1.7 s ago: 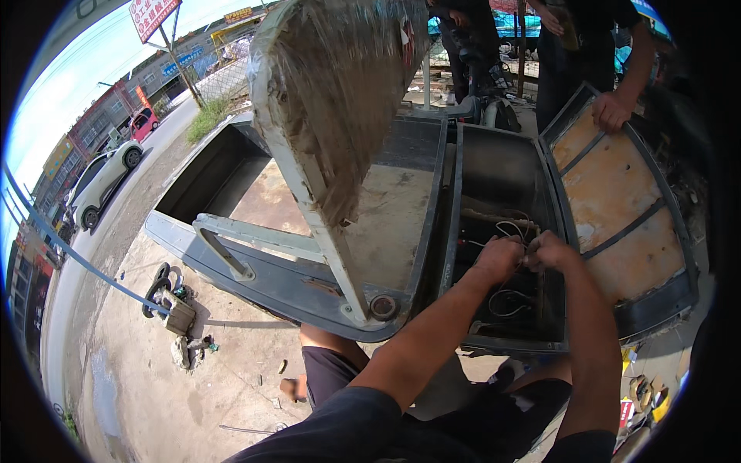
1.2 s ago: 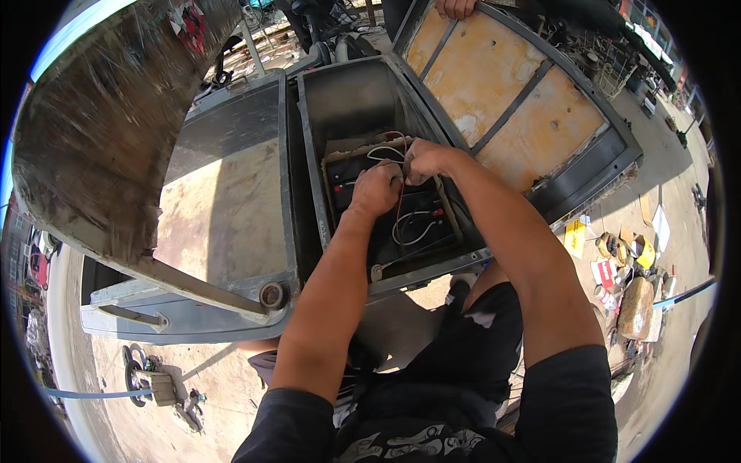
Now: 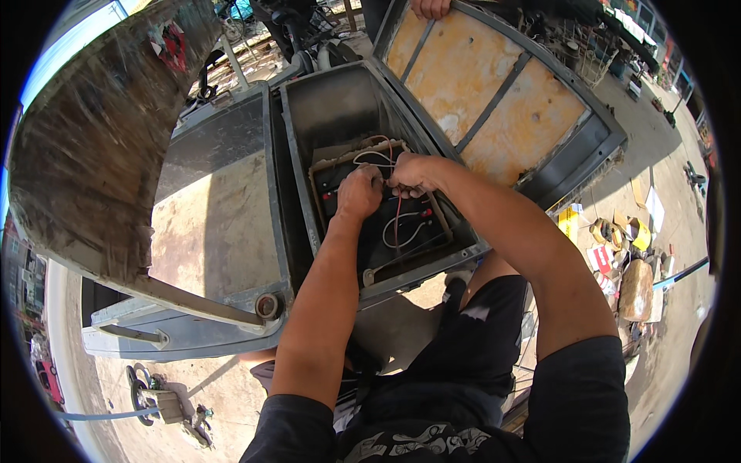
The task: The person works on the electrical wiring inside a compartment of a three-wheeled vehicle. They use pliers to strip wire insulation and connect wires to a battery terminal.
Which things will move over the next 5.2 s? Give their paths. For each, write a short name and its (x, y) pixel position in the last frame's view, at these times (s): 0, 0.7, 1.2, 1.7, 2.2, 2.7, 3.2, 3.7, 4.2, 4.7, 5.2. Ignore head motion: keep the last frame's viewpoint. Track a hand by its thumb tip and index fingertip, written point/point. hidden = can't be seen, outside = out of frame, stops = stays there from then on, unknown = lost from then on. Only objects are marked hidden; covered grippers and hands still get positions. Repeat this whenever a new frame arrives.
thin red wire: (399, 200) (411, 198) (415, 198) (413, 193) (411, 193) (409, 197) (408, 188) (412, 169) (411, 171) stops
left hand: (378, 180)/(377, 179) (384, 187)/(383, 187) (390, 188)/(392, 190) (387, 183)/(384, 174) (389, 179)/(385, 178) (389, 179)/(388, 187) (389, 184)/(387, 175) (402, 174)/(404, 174) (398, 171)/(397, 168) (392, 178)/(392, 175) (392, 175)/(392, 179)
right hand: (390, 185)/(393, 191) (397, 186)/(396, 189) (400, 186)/(402, 185) (402, 178)/(401, 181) (399, 178)/(398, 182) (399, 177)/(399, 178) (398, 172)/(398, 175) (414, 171)/(411, 173) (415, 164)/(414, 165) (408, 167)/(407, 171) (399, 174)/(400, 174)

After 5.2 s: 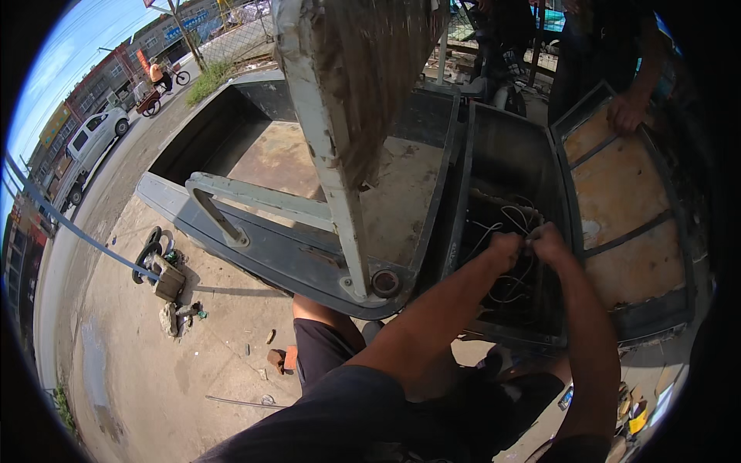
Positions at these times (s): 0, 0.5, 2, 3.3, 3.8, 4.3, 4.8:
right hand: (522, 240)/(522, 242) (520, 239)/(519, 241) (517, 240)/(520, 226) (521, 239)/(521, 233) stops

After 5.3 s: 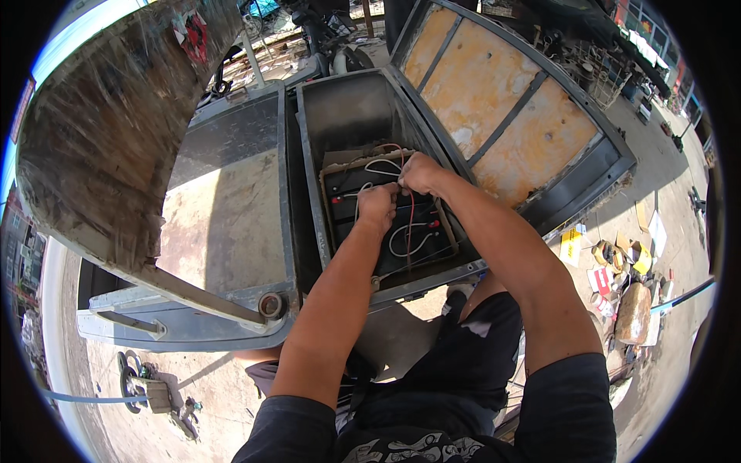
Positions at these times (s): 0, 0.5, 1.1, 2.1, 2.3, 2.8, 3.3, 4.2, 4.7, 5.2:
thin red wire: (412, 200) (410, 198) (413, 198) (402, 198) (402, 198) (408, 200) (405, 204) (397, 197) (396, 199) (401, 187)
right hand: (403, 185)/(406, 186) (406, 179)/(404, 176) (405, 179)/(405, 185) (406, 180)/(401, 183) (405, 181)/(400, 184) (406, 182)/(405, 183) (402, 183)/(406, 187) (403, 183)/(405, 188) (406, 186)/(403, 193) (419, 137)/(418, 139)

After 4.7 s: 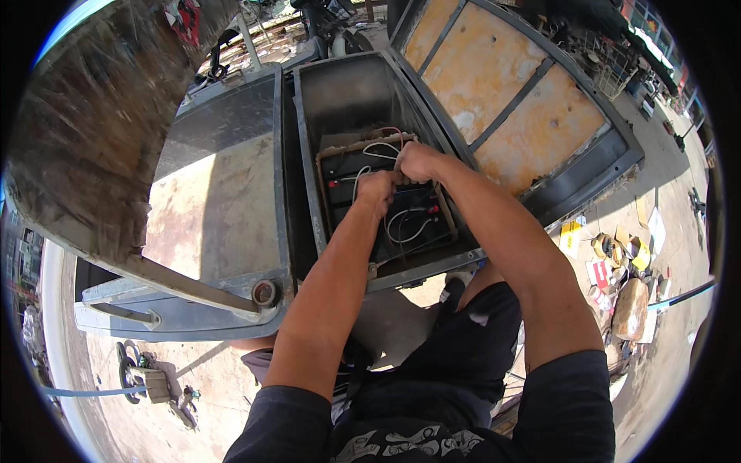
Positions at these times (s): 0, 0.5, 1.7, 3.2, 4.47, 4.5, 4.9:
roll of black electrical tape: (264, 293) (264, 293) (275, 284) (382, 280) (381, 287) (382, 287) (372, 273)
thin red wire: (395, 183) (400, 172) (380, 188) stops
left hand: (400, 176)/(396, 180) (393, 160)/(399, 181) (383, 356)/(378, 351) (357, 291)/(358, 281) (348, 283)/(347, 284) (348, 283)/(347, 283) (349, 278)/(353, 286)
right hand: (405, 170)/(402, 177) (419, 120)/(418, 122) (291, 296)/(277, 288) (369, 268)/(369, 266) (371, 266)/(375, 292) (373, 266)/(376, 293) (371, 286)/(356, 266)

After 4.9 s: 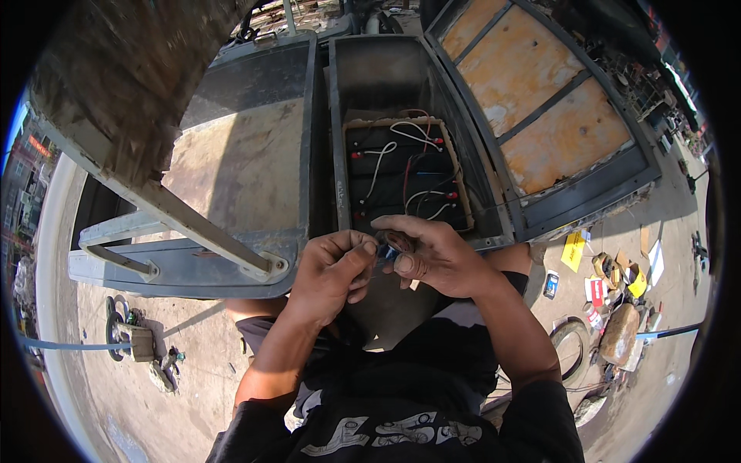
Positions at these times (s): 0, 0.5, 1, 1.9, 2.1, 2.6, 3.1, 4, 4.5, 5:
roll of black electrical tape: (395, 243) (404, 224) (438, 128) (446, 174) (446, 171) (438, 169) (439, 168) (430, 150) (415, 142) (419, 149)
thin red wire: (409, 162) (409, 162) (409, 162) (427, 170) (429, 170) (421, 170) (419, 171) (416, 174) (423, 156) (428, 160)
left hand: (374, 243)/(376, 252) (384, 206)/(384, 215) (403, 137)/(400, 139) (418, 160)/(419, 166) (422, 157)/(424, 159) (424, 161)/(423, 162) (425, 160)/(421, 162) (421, 160)/(423, 158) (420, 159)/(416, 159) (425, 163)/(416, 166)
right hand: (399, 251)/(380, 234) (420, 224)/(405, 227) (429, 107)/(428, 119) (438, 165)/(436, 171) (438, 159)/(436, 163) (429, 156)/(429, 155) (429, 154)/(430, 153) (428, 137)/(427, 145) (428, 152)/(430, 148) (431, 159)/(436, 157)

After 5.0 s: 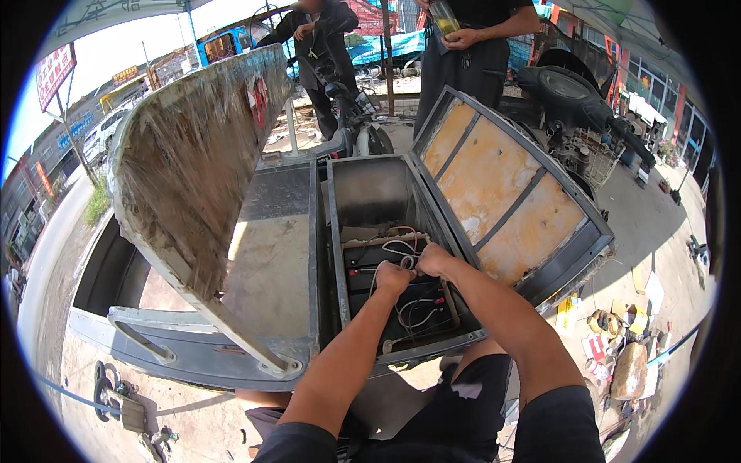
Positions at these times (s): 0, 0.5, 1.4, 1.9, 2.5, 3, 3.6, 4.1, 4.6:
roll of black electrical tape: (408, 263) (414, 270) (431, 261) stops
thin red wire: (416, 272) (418, 265) (425, 258) (431, 254) (424, 254) stops
left hand: (414, 275)/(405, 277) (414, 275)/(414, 269) (432, 268)/(418, 268) (428, 273)/(428, 268) (417, 259)/(414, 263) (422, 262)/(412, 261) (428, 270)/(418, 271) (426, 262)/(425, 268) (415, 252)/(419, 263)
right hand: (418, 271)/(423, 267) (421, 267)/(424, 266) (433, 272)/(431, 267) (442, 263)/(437, 263) (434, 269)/(430, 268) stops

